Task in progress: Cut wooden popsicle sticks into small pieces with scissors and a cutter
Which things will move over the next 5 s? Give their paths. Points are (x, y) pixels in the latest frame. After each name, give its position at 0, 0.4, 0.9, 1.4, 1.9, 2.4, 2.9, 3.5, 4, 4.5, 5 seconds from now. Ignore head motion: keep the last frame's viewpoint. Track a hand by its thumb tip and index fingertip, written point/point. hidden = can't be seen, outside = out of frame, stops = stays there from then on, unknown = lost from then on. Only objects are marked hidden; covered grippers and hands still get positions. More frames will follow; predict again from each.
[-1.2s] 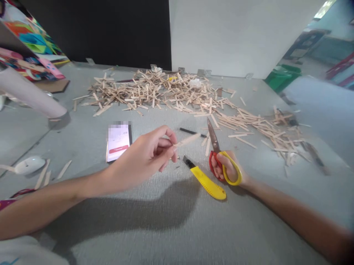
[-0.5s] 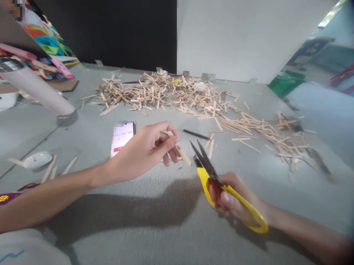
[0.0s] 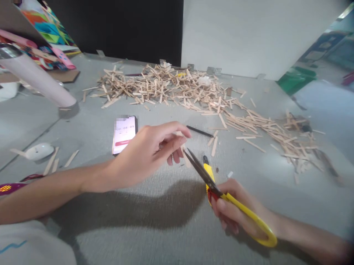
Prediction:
red and yellow scissors: (222, 197) (220, 195) (219, 190) (218, 191) (219, 191) (221, 187) (222, 188) (221, 188) (219, 190) (218, 192) (219, 196)
wide wooden popsicle stick: (185, 153) (185, 153) (186, 147) (186, 147) (186, 148) (188, 142) (189, 143) (188, 143) (187, 141) (189, 144) (186, 150)
left hand: (186, 139)/(189, 142) (187, 142)/(192, 141) (189, 143)/(190, 157) (193, 138)/(185, 165) (193, 140)/(189, 162) (192, 149)/(199, 152) (193, 152)/(191, 163) (192, 152)/(191, 161) (192, 148)/(186, 146) (194, 157)/(188, 150) (194, 146)/(190, 149)
right hand: (214, 201)/(222, 215) (206, 206)/(230, 218) (204, 195)/(228, 215) (211, 197)/(227, 219) (205, 196)/(227, 219) (212, 188)/(229, 217) (212, 187)/(228, 217) (207, 187)/(233, 220) (219, 191)/(227, 219) (211, 190)/(227, 223) (207, 195)/(230, 226)

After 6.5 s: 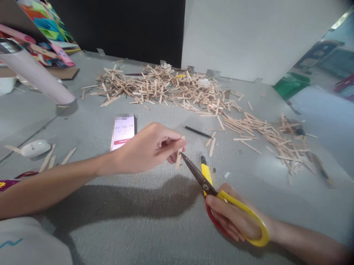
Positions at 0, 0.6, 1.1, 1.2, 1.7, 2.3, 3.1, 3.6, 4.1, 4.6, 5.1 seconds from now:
red and yellow scissors: (216, 195) (214, 194) (213, 194) (213, 194) (217, 188) (217, 185) (221, 147) stops
yellow utility cutter: (206, 174) (206, 174) (206, 174) (206, 174) (206, 174) (206, 174) (206, 174) (218, 172) (221, 162) (223, 161) (225, 162)
wide wooden popsicle stick: (180, 152) (179, 154) (180, 155) (180, 154) (182, 152) (183, 146) (195, 145) (184, 130) (179, 145) (186, 165) (187, 124)
left hand: (188, 143)/(179, 159) (189, 144)/(181, 159) (191, 144)/(184, 159) (191, 145)/(184, 158) (192, 137)/(188, 152) (187, 128)/(180, 150) (194, 144)/(191, 144) (184, 142)/(177, 142) (176, 147)/(171, 152) (173, 164)/(176, 169) (184, 128)/(180, 133)
right hand: (203, 195)/(231, 231) (201, 193)/(222, 224) (200, 192)/(225, 227) (198, 194)/(224, 227) (215, 180)/(225, 218) (217, 182)/(213, 215) (227, 153)/(220, 149) (217, 163)/(207, 160) (215, 157)/(211, 152) stops

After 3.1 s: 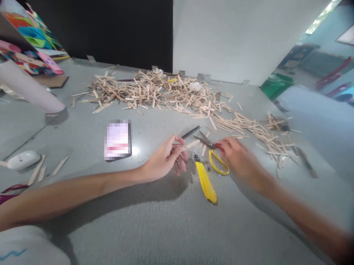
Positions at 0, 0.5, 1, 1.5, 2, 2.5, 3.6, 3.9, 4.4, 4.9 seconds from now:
yellow utility cutter: (205, 181) (210, 171) (213, 160) (215, 160) (216, 160) (220, 156) (213, 169) (213, 170) (214, 168) (219, 162)
wide wooden popsicle stick: (189, 146) (177, 133) (173, 147) (182, 167) (181, 126) hidden (190, 155) (190, 155) (190, 154) (189, 152)
left hand: (187, 146)/(185, 146) (178, 144)/(171, 144) (171, 149)/(166, 154) (168, 167)/(172, 172) (178, 131)/(174, 135) unknown
right hand: (220, 153)/(213, 149) (211, 162)/(201, 160) (209, 157)/(205, 152) (209, 157)/(204, 152) (209, 157)/(206, 152) (211, 154)/(211, 147) (200, 171)/(198, 163) (199, 171)/(198, 165) (202, 167)/(200, 164) (206, 163)/(203, 160)

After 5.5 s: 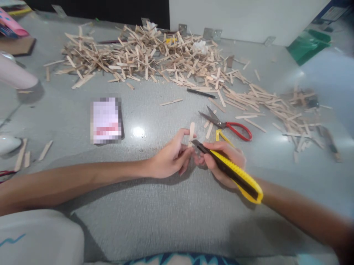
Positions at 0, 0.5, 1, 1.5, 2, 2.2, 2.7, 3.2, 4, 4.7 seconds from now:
yellow utility cutter: (231, 171) (239, 157) (236, 164) (240, 156) (241, 161) (246, 162) (235, 165) (240, 168) (236, 167) (234, 166)
right hand: (204, 155)/(203, 149) (207, 147)/(206, 146) (207, 149)/(206, 146) (210, 146)/(209, 144) (209, 149)/(208, 148) (217, 146)/(216, 141) (208, 144)/(203, 141) (210, 150)/(206, 141) (207, 153)/(202, 144) (206, 153)/(202, 141)

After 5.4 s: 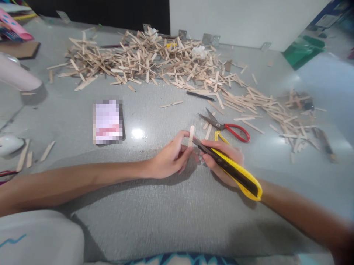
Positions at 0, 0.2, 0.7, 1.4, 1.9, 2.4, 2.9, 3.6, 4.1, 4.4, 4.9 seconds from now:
yellow utility cutter: (231, 169) (231, 168) (227, 168) (236, 156) (232, 163) (226, 177) (227, 180) (238, 161) (233, 162) (232, 167) (237, 158)
right hand: (202, 155)/(200, 147) (203, 155)/(200, 146) (201, 154)/(198, 145) (208, 146)/(200, 144) (204, 151)/(201, 142) (203, 158)/(199, 149) (202, 157)/(198, 150) (207, 148)/(202, 143) (204, 151)/(201, 142) (203, 154)/(200, 144) (206, 147)/(202, 141)

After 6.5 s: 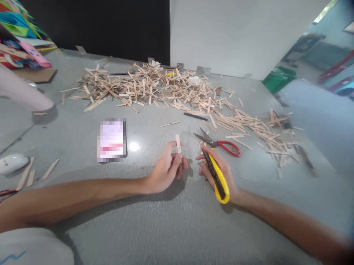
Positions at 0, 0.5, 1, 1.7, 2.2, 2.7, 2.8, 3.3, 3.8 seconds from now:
red and yellow scissors: (215, 144) (215, 144) (218, 145) (228, 151) (233, 160) (236, 183) (238, 198) (231, 206) (225, 201)
yellow utility cutter: (215, 174) (189, 180) stops
wide wooden popsicle stick: (179, 147) (184, 145) (188, 145) (188, 131) (188, 134) (187, 132) (188, 134) (172, 155) (170, 152)
left hand: (182, 153)/(184, 150) (180, 152)/(187, 150) (185, 150)/(187, 151) (192, 137)/(189, 138) (191, 143)/(190, 143) (191, 144)/(188, 140) (188, 145)/(188, 145) (177, 144)/(172, 159) (176, 142)/(170, 157)
right hand: (200, 163)/(199, 149) (208, 163)/(198, 153) (215, 154)/(217, 149) (229, 136)/(224, 164) (242, 143)/(221, 182) (241, 173)/(225, 207) (238, 190)/(232, 223) (220, 216)/(226, 213) (218, 206)/(221, 204)

